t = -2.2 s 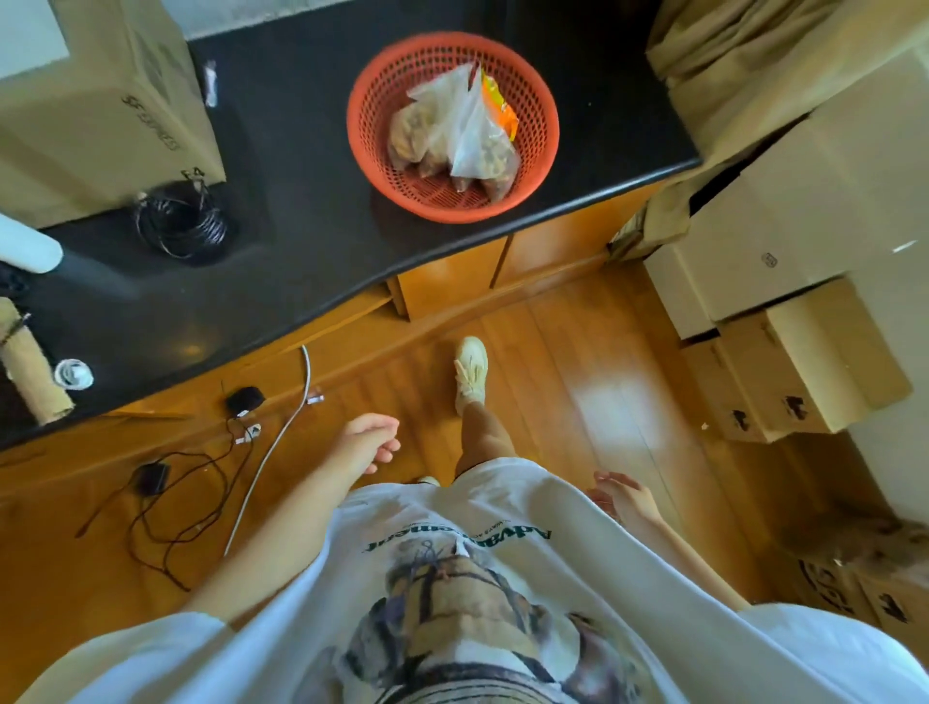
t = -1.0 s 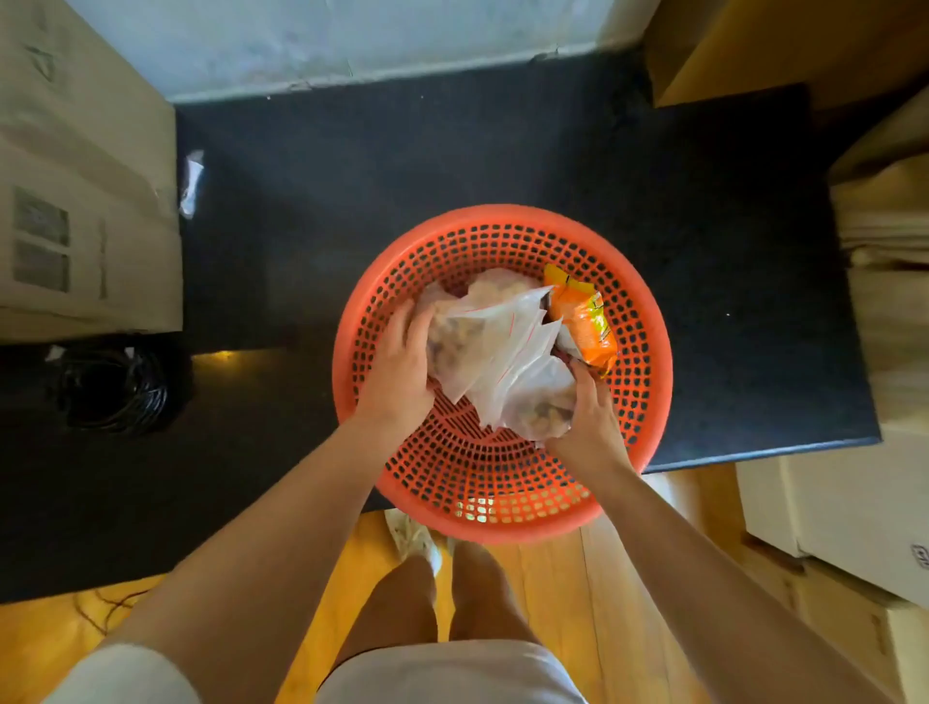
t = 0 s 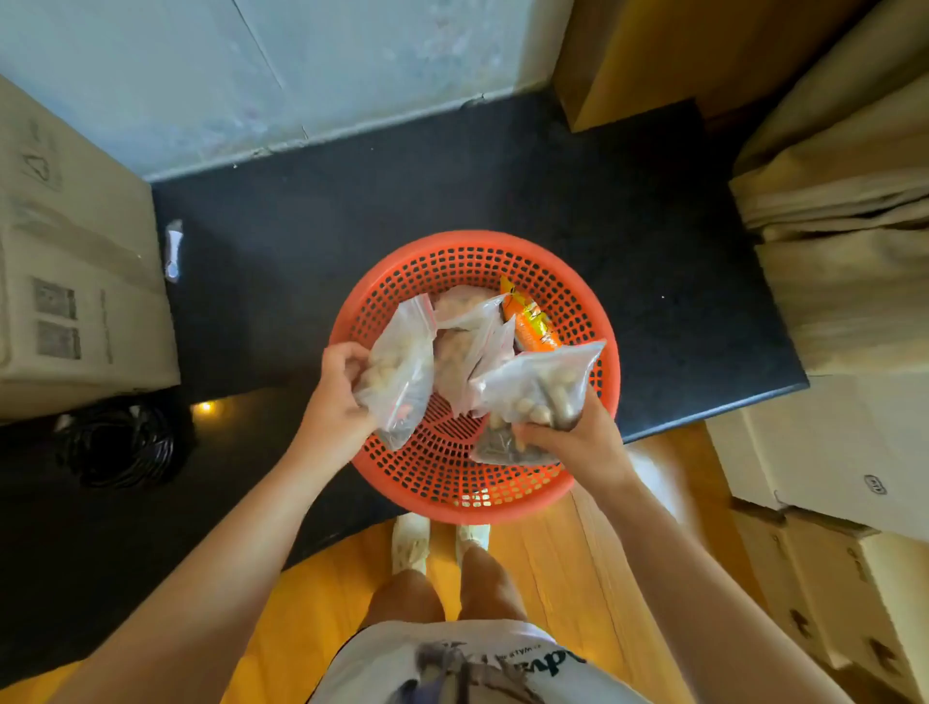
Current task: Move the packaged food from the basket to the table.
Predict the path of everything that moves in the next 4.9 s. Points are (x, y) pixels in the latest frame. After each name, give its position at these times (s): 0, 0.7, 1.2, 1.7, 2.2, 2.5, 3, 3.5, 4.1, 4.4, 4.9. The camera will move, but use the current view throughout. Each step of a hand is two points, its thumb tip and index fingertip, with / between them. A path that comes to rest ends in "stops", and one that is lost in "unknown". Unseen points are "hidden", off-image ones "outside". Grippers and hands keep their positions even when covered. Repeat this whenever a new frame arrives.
clear zip bag of peanuts and seeds: (398, 373) outside outside outside hidden hidden hidden hidden hidden hidden outside
clear zip bag of peanuts and seeds: (531, 405) outside outside outside outside hidden hidden hidden hidden hidden outside
left hand: (399, 397)/(371, 354) (492, 701)/outside outside outside unknown
right hand: (516, 431)/(534, 387) outside unknown

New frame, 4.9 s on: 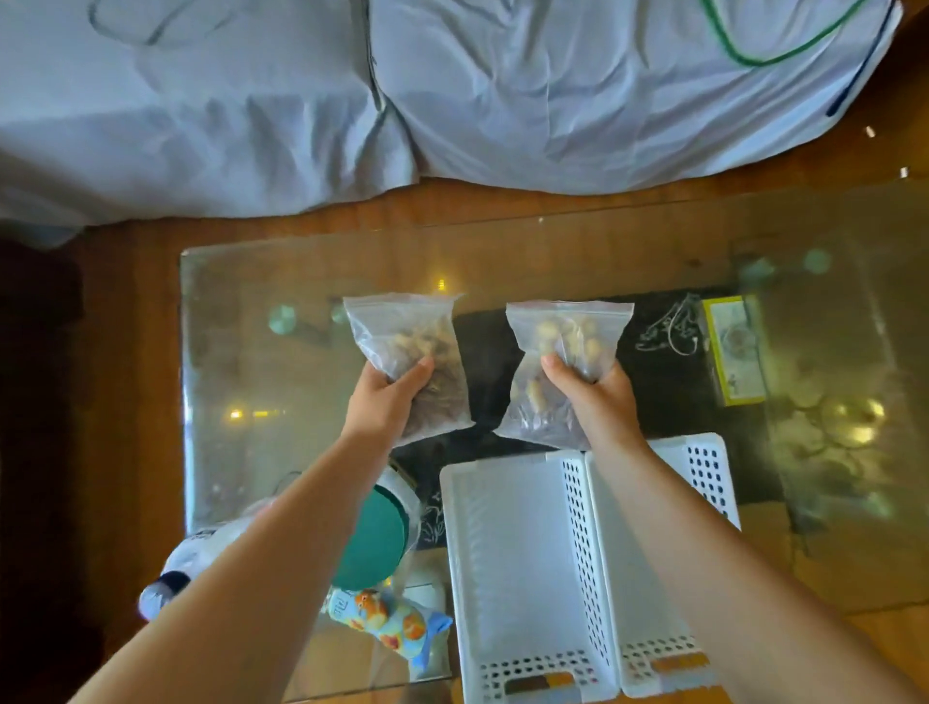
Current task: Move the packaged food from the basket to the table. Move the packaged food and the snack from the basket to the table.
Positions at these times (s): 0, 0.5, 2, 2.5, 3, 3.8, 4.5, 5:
clear zip bag of peanuts and seeds: (411, 363) (425, 389) (423, 473) (423, 473) hidden hidden hidden hidden
clear zip bag of peanuts and seeds: (562, 372) (515, 392) (549, 440) (549, 440) hidden hidden hidden hidden
left hand: (430, 355)/(415, 350) (440, 386)/(423, 397) outside outside outside outside outside unknown
right hand: (542, 351)/(559, 353) (499, 386)/(513, 374) outside outside outside outside unknown

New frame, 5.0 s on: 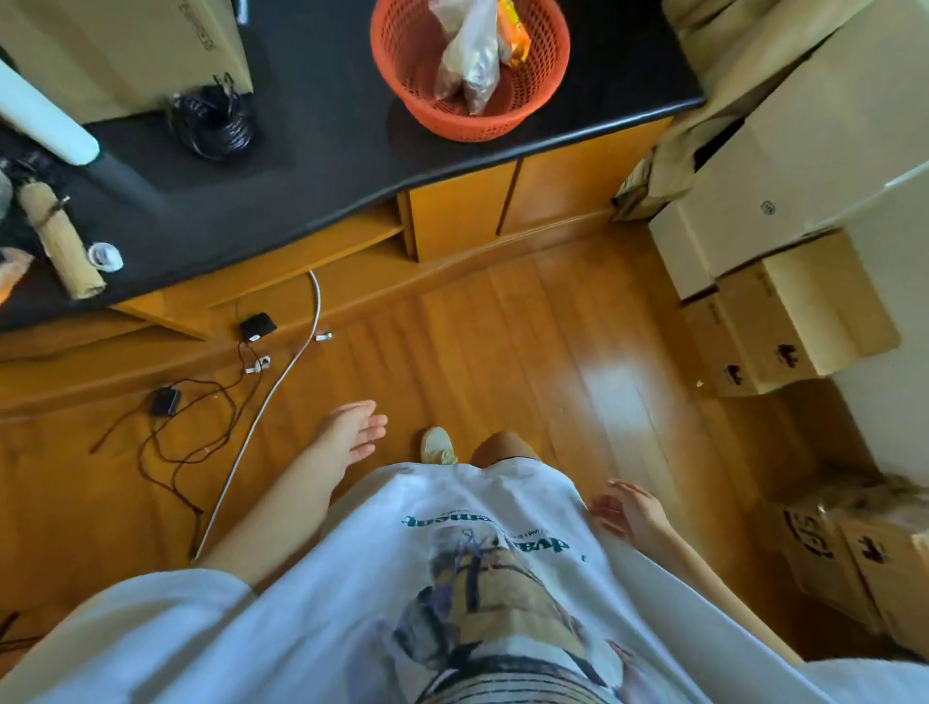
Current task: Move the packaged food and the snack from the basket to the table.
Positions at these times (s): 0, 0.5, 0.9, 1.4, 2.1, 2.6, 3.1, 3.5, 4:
clear zip bag of peanuts and seeds: (453, 64) (453, 64) (453, 64) (457, 63) (453, 41) outside outside (622, 253) outside
orange snack packet: (511, 32) (511, 32) (511, 32) (505, 22) (521, 14) outside (658, 132) (556, 432) outside
left hand: (371, 404)/(378, 404) (411, 239)/(418, 247) (394, 147)/(396, 156) (458, 77)/(432, 49) (452, 54)/(440, 28) outside outside/(592, 16) (622, 234)/(628, 255) outside
right hand: (604, 490)/(601, 484) (610, 278)/(604, 281) (554, 73)/(547, 75) (499, 24)/(516, 9) (509, 18)/(525, 6) outside (653, 96)/(664, 113) (561, 405)/(572, 425) outside

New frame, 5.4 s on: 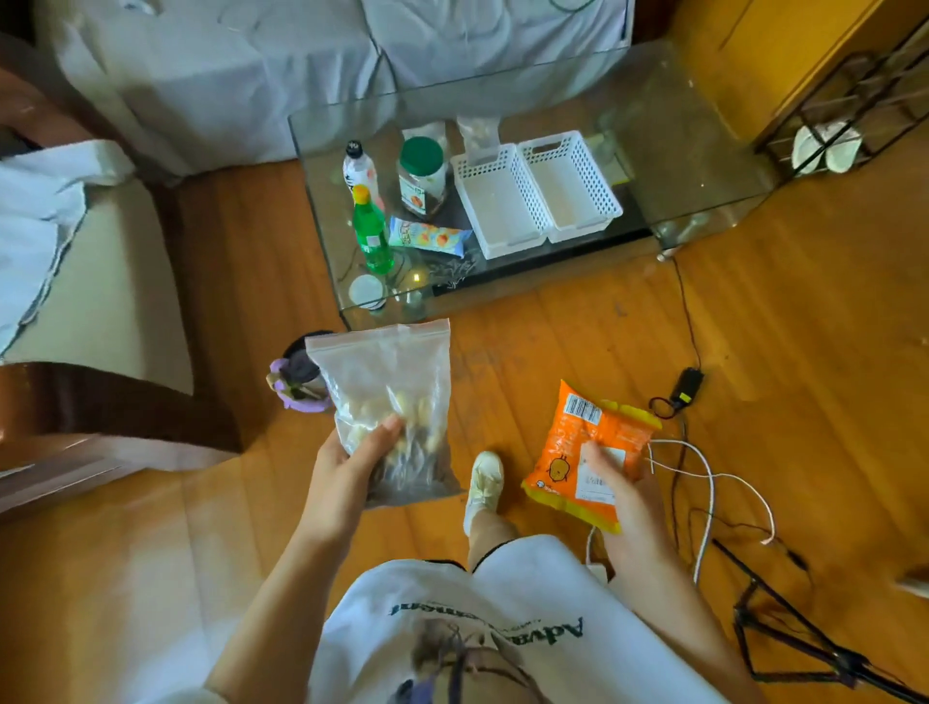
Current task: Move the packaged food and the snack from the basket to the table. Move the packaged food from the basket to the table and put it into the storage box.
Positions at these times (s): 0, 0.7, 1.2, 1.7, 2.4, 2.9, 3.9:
clear zip bag of peanuts and seeds: (389, 414) (511, 2) outside outside (545, 64) (546, 73) (549, 59)
orange snack packet: (588, 456) (625, 82) outside outside (580, 73) (583, 81) (599, 57)
left hand: (395, 423)/(406, 413) (487, 122)/(493, 125) outside/(505, 16) (536, 27)/(530, 36) (534, 115)/(530, 127) (535, 121)/(525, 140) (509, 321)/(511, 318)
right hand: (586, 442)/(581, 439) (615, 158)/(615, 165) (596, 35)/(595, 62) (595, 39)/(600, 56) (567, 118)/(575, 121) (574, 121)/(585, 122) (539, 208)/(530, 211)

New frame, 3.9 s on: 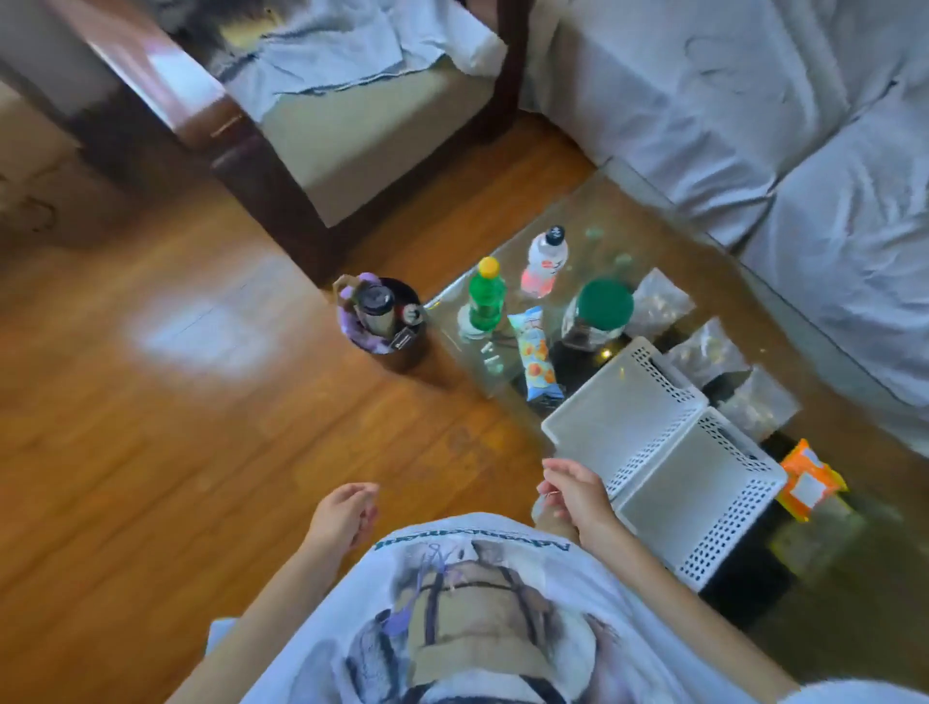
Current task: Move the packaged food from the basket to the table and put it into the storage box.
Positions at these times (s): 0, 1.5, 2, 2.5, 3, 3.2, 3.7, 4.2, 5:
right hand: (547, 476)/(540, 465) outside outside outside outside outside outside outside outside

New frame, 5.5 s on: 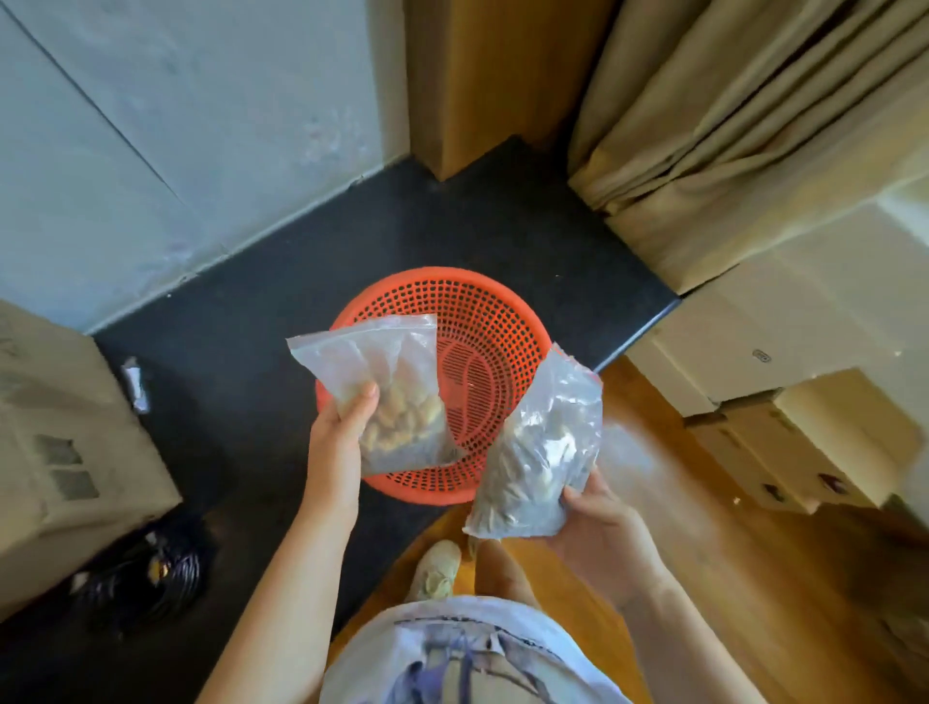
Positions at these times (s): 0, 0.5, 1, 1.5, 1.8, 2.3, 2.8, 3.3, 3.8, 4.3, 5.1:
clear zip bag of peanuts and seeds: (383, 392) (615, 555) outside outside outside hidden hidden hidden hidden hidden outside
clear zip bag of peanuts and seeds: (539, 447) outside outside hidden hidden hidden hidden hidden hidden hidden outside
left hand: (375, 382)/(385, 369) (630, 541)/(642, 541) outside outside unknown
right hand: (549, 499)/(528, 434) outside outside unknown

